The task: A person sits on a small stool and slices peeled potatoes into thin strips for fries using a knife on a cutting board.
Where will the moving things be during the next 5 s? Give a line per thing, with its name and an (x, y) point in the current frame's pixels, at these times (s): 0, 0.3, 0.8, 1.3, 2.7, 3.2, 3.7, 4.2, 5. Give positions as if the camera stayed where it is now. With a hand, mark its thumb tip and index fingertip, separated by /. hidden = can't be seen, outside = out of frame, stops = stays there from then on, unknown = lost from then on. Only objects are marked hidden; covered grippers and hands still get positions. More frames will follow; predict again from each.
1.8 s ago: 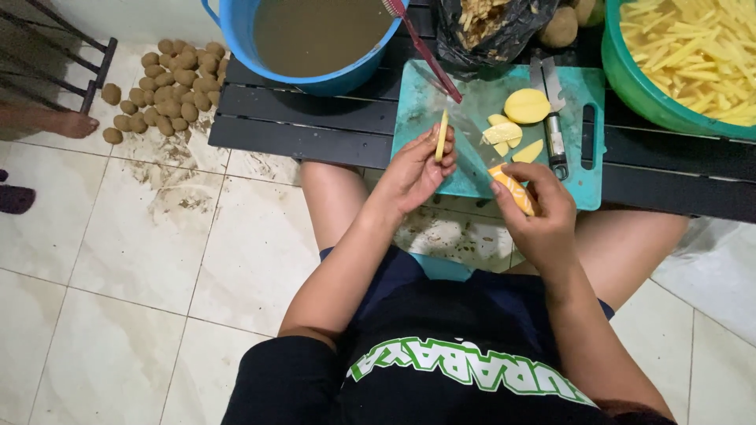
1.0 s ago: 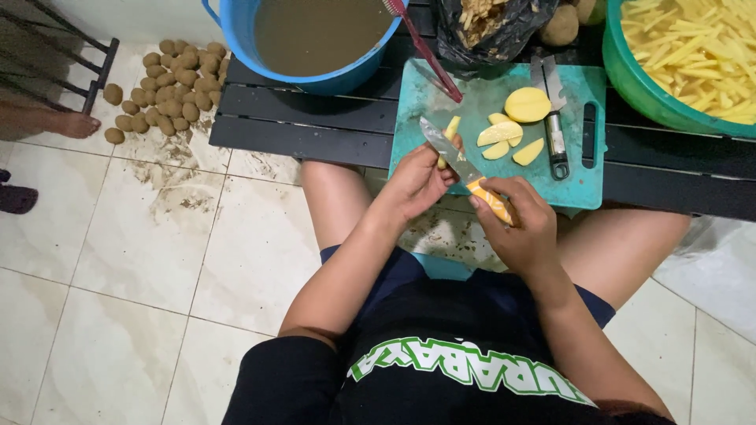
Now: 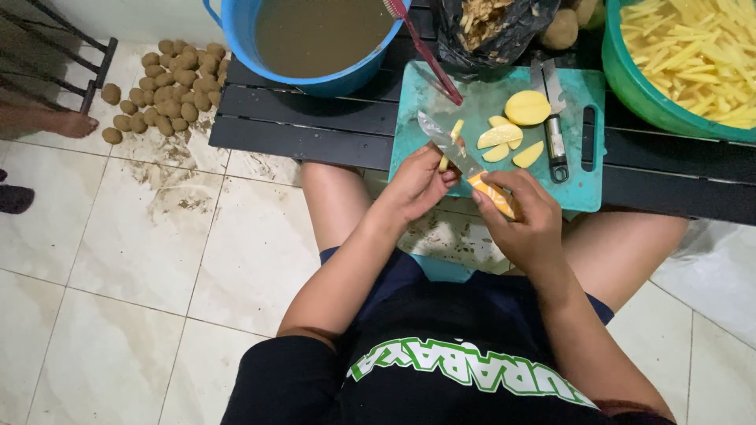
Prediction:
orange-handled knife: (468, 168) (467, 165) (473, 169) (477, 169) (522, 43) (545, 83) (524, 41) (560, 70) (552, 62)
left hand: (459, 150)/(448, 156) (456, 165)/(450, 164) (448, 148)/(444, 151) (452, 146)/(445, 152) (434, 137)/(432, 144) stops
right hand: (474, 190)/(481, 176) (475, 188)/(482, 173) (481, 191)/(487, 177) (483, 185)/(490, 173) (535, 51)/(543, 54) (562, 98)/(569, 93) (527, 79)/(534, 59) (563, 96)/(574, 81) (568, 81)/(580, 79)

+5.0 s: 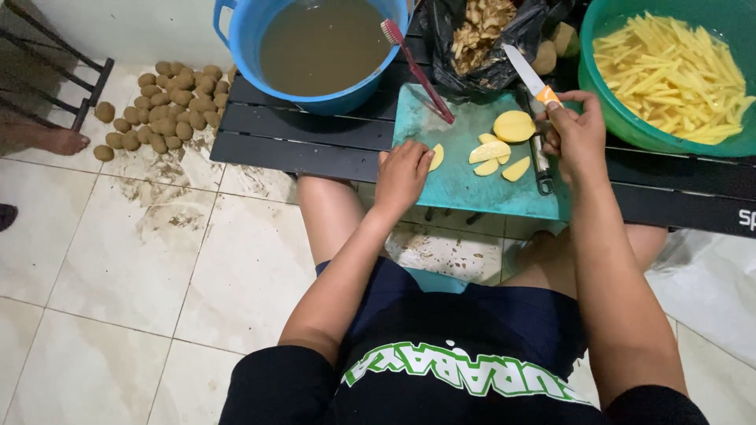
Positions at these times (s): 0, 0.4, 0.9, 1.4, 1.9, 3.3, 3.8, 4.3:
orange-handled knife: (536, 85) (563, 109) (525, 133) (490, 192) (506, 182) (466, 152) stops
left hand: (432, 154)/(428, 160) (435, 153)/(428, 159) (436, 155)/(430, 157) (419, 148)/(424, 148) (432, 151)/(429, 136) (447, 158)/(439, 141) stops
right hand: (551, 102)/(562, 101) (574, 132)/(588, 120) (532, 172)/(535, 155) (507, 213)/(512, 193) (517, 206)/(519, 186) (476, 167)/(470, 156) (471, 170)/(467, 162) (472, 170)/(465, 160)

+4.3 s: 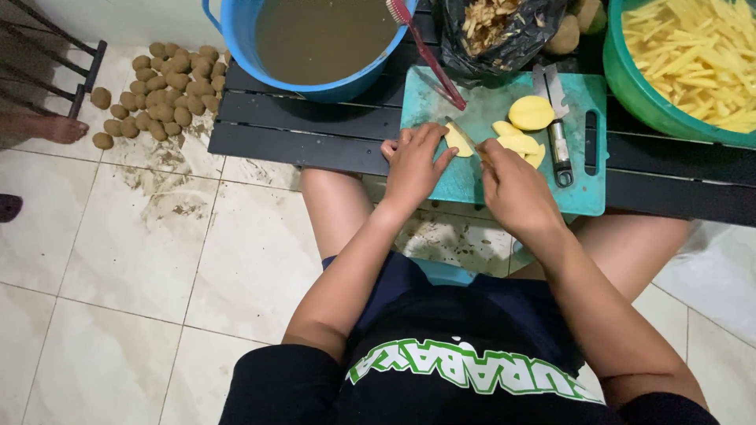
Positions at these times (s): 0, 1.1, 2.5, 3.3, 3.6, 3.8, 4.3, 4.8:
orange-handled knife: (475, 146) (489, 155) (502, 168) (474, 155) (485, 173) (494, 181) (492, 164) (468, 154)
left hand: (455, 150)/(447, 131) (456, 157)/(447, 139) (457, 157)/(448, 142) (452, 155)/(444, 143) (452, 153)/(443, 143) (452, 154)/(444, 144) (449, 154)/(445, 150) (449, 150)/(442, 165)
right hand: (483, 164)/(476, 152) (499, 177)/(495, 162) (515, 190)/(507, 172) (481, 172)/(477, 165) (497, 195)/(494, 187) (507, 205)/(504, 194) (508, 189)/(504, 169) (481, 178)/(476, 161)

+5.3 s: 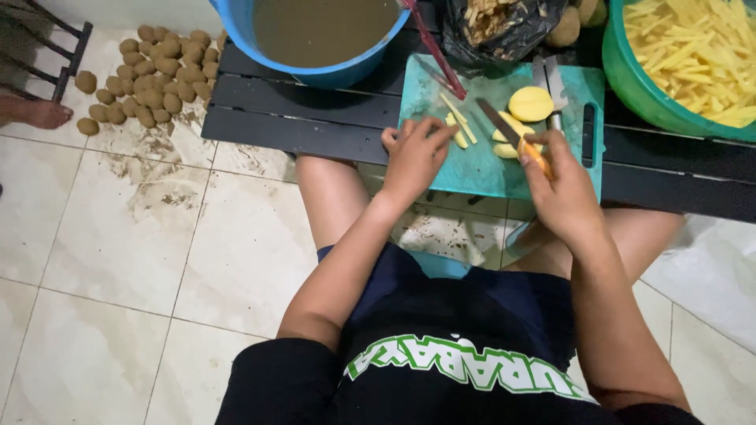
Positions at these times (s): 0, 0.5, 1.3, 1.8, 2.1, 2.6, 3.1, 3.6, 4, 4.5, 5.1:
orange-handled knife: (514, 138) (487, 156) (470, 156) (482, 172) (492, 179) (511, 164) (559, 170) (583, 181) (588, 187) (598, 191) (614, 197)
peeled potato slice: (457, 130) (454, 130) (454, 131) (455, 130) (456, 129) (458, 122) (467, 131) (466, 134) (435, 92) (435, 110) (452, 107)
left hand: (449, 143)/(449, 137) (442, 140)/(445, 142) (448, 140)/(446, 139) (449, 139)/(445, 140) (450, 137)/(448, 138) (442, 140)/(446, 139) (457, 142)/(466, 120) (454, 141)/(452, 133) (427, 107)/(422, 102) (426, 127)/(419, 112) (447, 125)/(435, 107)
right hand: (524, 158)/(525, 138) (499, 177)/(495, 159) (478, 178)/(471, 159) (491, 197)/(490, 171) (502, 208)/(504, 187) (524, 187)/(525, 168) (572, 190)/(573, 173) (596, 202)/(598, 189) (601, 209)/(604, 194) (609, 212)/(612, 194) (625, 220)/(629, 201)

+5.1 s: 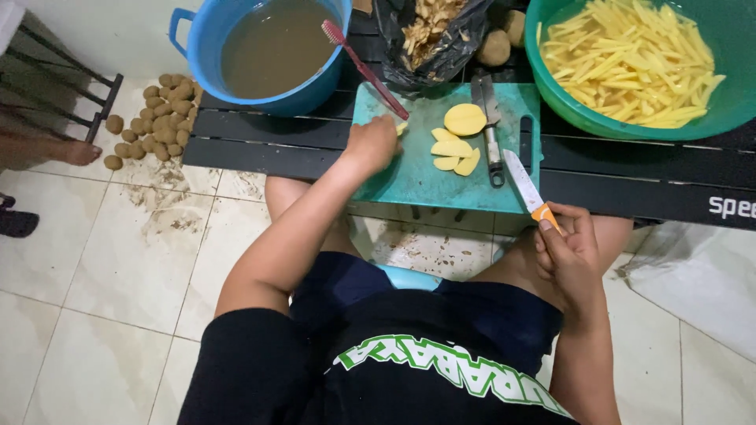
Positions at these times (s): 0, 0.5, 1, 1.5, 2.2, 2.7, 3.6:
orange-handled knife: (534, 201) (554, 206) (542, 205) (524, 204) (449, 175) (400, 173) (390, 171)
peeled potato slice: (451, 149) (451, 149) (451, 149) (453, 151) (385, 130) (378, 132) (374, 136)
left hand: (399, 144)/(387, 129) (631, 22)/outside (481, 105)/(477, 106) (448, 159)/(447, 144) (391, 137)/(388, 127) (383, 135)/(378, 130) (376, 143)/(369, 142)
right hand: (545, 222)/(548, 204) (564, 228)/(565, 215) (553, 225)/(554, 210) (533, 224)/(535, 206) (463, 196)/(463, 177) (407, 199)/(408, 181) (395, 204)/(395, 183)

